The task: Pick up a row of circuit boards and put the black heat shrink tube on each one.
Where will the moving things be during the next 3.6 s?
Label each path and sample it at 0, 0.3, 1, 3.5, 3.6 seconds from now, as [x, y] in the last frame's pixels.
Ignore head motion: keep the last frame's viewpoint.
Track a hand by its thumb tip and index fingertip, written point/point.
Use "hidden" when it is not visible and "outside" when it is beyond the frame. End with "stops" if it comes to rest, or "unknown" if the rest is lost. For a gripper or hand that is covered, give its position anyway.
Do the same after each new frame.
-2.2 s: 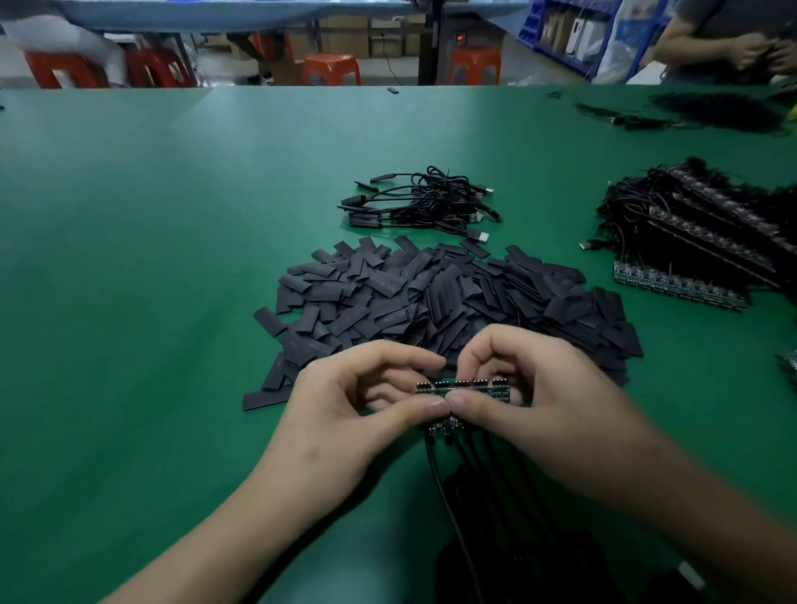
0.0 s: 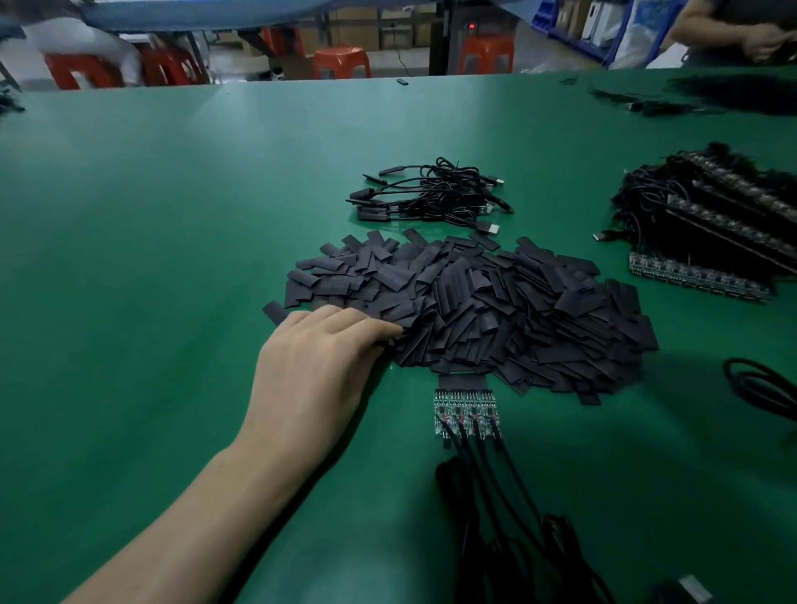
small green circuit board with black cable: hidden [504, 328] [469, 330] [464, 407] [464, 401]
black heat shrink tube: hidden [396, 316] [435, 352] hidden [445, 403]
left hand: [380, 350]/[392, 333] [380, 357]/[387, 321] [409, 346]/[411, 324] unknown

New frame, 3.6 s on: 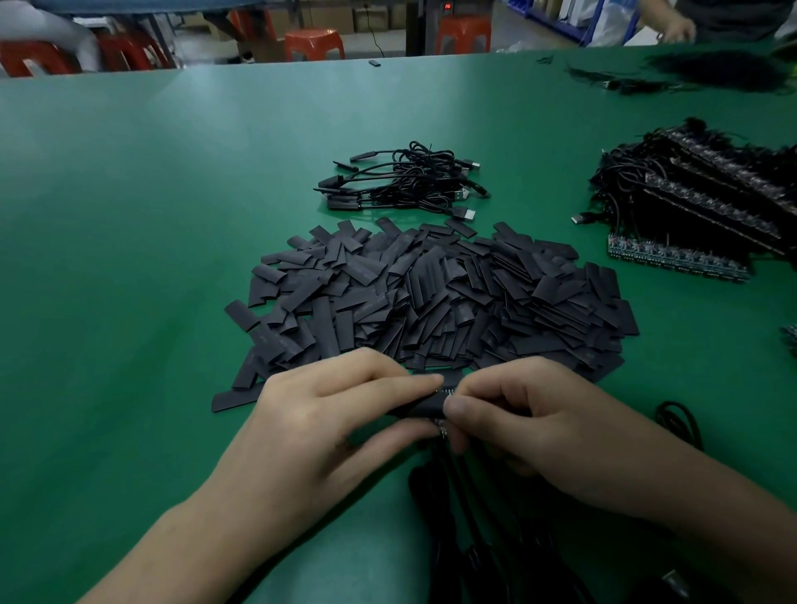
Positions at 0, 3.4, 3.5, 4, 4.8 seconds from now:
small green circuit board with black cable: [438, 403] [423, 370] [425, 351] [414, 351] [408, 347]
black heat shrink tube: [418, 406] [403, 365] [412, 343] [408, 343] [405, 341]
left hand: [427, 415]/[432, 374] [412, 389]/[398, 327] unknown
right hand: [436, 400]/[452, 452] [454, 382]/[461, 400] [457, 370]/[463, 383] [444, 375]/[437, 380] [438, 390]/[434, 380]

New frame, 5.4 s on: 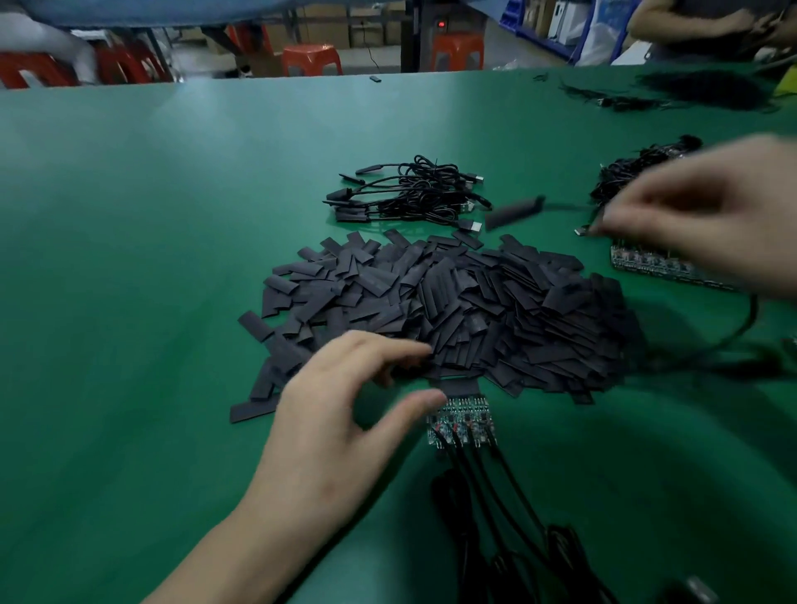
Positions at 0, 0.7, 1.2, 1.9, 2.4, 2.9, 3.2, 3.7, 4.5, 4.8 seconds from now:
row of green circuit boards with black cables: [461, 422] [447, 411] [453, 395] [462, 401] [464, 413] [466, 424] stops
small green circuit board with black cable: hidden hidden [425, 396] [416, 385] [421, 365] [471, 343] [448, 348] [465, 333] [467, 373] [467, 377]
black heat shrink tube: hidden hidden hidden hidden hidden hidden hidden [442, 370] [423, 370] [422, 375]
left hand: [442, 397]/[429, 352] [467, 431]/[446, 389] [447, 410]/[444, 379] [440, 393]/[424, 354] [404, 358]/[414, 326] [391, 323]/[402, 290] [391, 315]/[408, 293] [454, 369]/[451, 298] [437, 386]/[427, 308] [433, 387]/[432, 313]
right hand: [603, 209]/[586, 231] [406, 143]/[389, 138] [436, 406]/[433, 408] [439, 402]/[429, 399] [422, 407]/[423, 423] [485, 357]/[502, 384] [461, 360]/[475, 389] [457, 363]/[465, 384] [488, 371]/[507, 413] [486, 373]/[514, 417]

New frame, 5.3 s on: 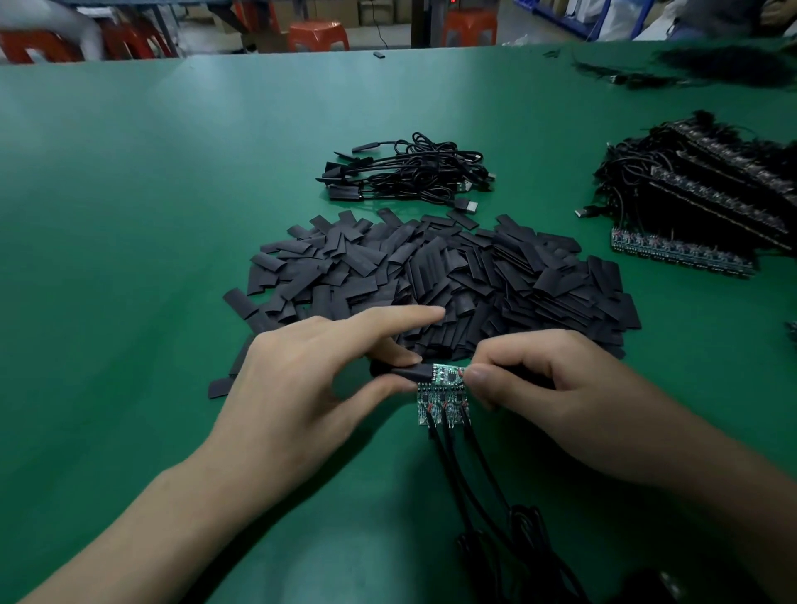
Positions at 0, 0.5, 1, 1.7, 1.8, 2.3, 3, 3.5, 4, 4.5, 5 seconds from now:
row of green circuit boards with black cables: [443, 403] [443, 403] [443, 403] [443, 403] [443, 403] [443, 403] [443, 403] [443, 403] [443, 403] [436, 403] [426, 374]
small green circuit board with black cable: [447, 375] [438, 391] [437, 363] [428, 364] [427, 361] [417, 344] [414, 322] [400, 308] [439, 166] hidden hidden
black heat shrink tube: [405, 371] [421, 389] [418, 362] [420, 364] [419, 361] [407, 344] [412, 317] [396, 303] [431, 168] hidden hidden
left hand: [423, 383]/[435, 303] [440, 406]/[452, 329] [437, 372]/[426, 293] [443, 372]/[437, 292] [441, 369]/[435, 292] [427, 354]/[414, 289] [438, 357]/[391, 266] [415, 342]/[370, 263] [450, 386]/[432, 339] [481, 445]/[450, 347] [437, 387]/[429, 327]
right hand: [463, 367]/[492, 414] [454, 386]/[487, 425] [472, 354]/[473, 357] [465, 358]/[468, 364] [464, 358]/[463, 360] [451, 358]/[457, 375] [445, 372]/[445, 360] [451, 380]/[455, 346] [486, 172]/[480, 160] [369, 183]/[369, 184] [441, 383]/[438, 387]

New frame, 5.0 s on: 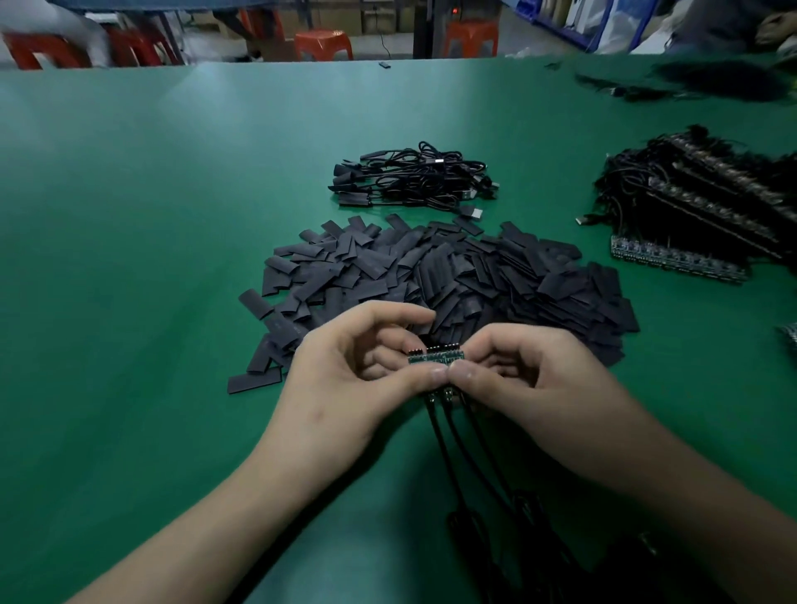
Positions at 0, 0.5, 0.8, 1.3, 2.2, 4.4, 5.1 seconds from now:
row of green circuit boards with black cables: [437, 369] [458, 363] [464, 367] [474, 370] [496, 377] stops
small green circuit board with black cable: [418, 370] [438, 363] [434, 358] [446, 344] [526, 281] [466, 373] [452, 360]
black heat shrink tube: hidden hidden hidden hidden [414, 315] [442, 376] [434, 361]
left hand: [449, 381]/[440, 325] [450, 361]/[444, 317] [453, 365]/[446, 294] [440, 345]/[437, 302] [403, 326]/[407, 296] [462, 395]/[458, 336] [455, 369]/[440, 299]
right hand: [453, 376]/[448, 381] [460, 370]/[453, 381] [458, 373]/[448, 383] [436, 380]/[428, 400] [522, 281]/[518, 328] [483, 385]/[477, 375] [487, 356]/[481, 356]

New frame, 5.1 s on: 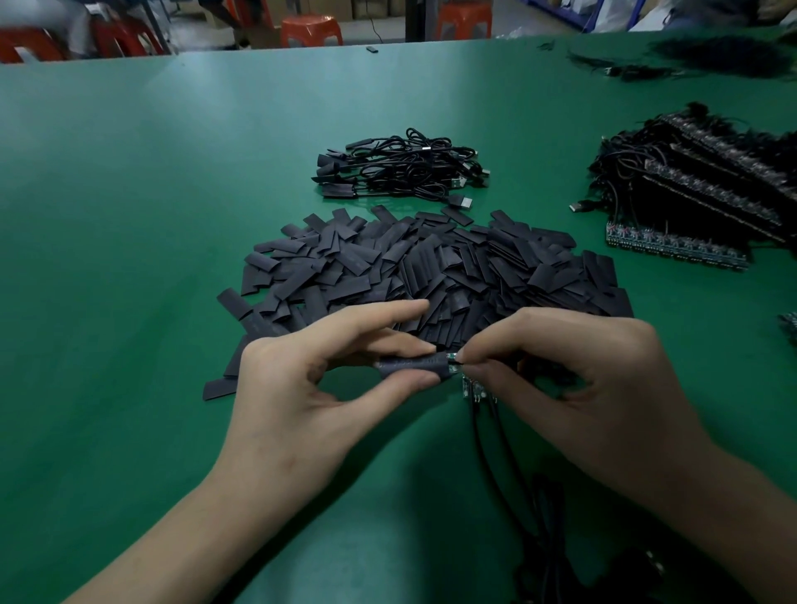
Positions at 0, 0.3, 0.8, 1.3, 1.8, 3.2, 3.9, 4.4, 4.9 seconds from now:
small green circuit board with black cable: [435, 364] [431, 357] [424, 329] [412, 337] [414, 320] [433, 343] [419, 325] [439, 125] hidden
black heat shrink tube: [415, 365] [416, 359] [417, 327] [407, 333] [410, 316] [431, 339] [414, 323] [434, 126] hidden
left hand: [437, 374]/[420, 298] [437, 366]/[417, 293] [417, 338]/[399, 283] [437, 352]/[392, 266] [430, 343]/[381, 250] [446, 372]/[414, 283] [416, 339]/[399, 279] [454, 381]/[437, 340] [433, 375]/[429, 353]
right hand: [473, 358]/[466, 358] [467, 359]/[468, 341] [464, 358]/[465, 354] [453, 364]/[448, 362] [446, 360]/[441, 355] [462, 354]/[454, 352] [456, 364]/[441, 372] [472, 124]/[465, 120] [392, 171]/[390, 167]

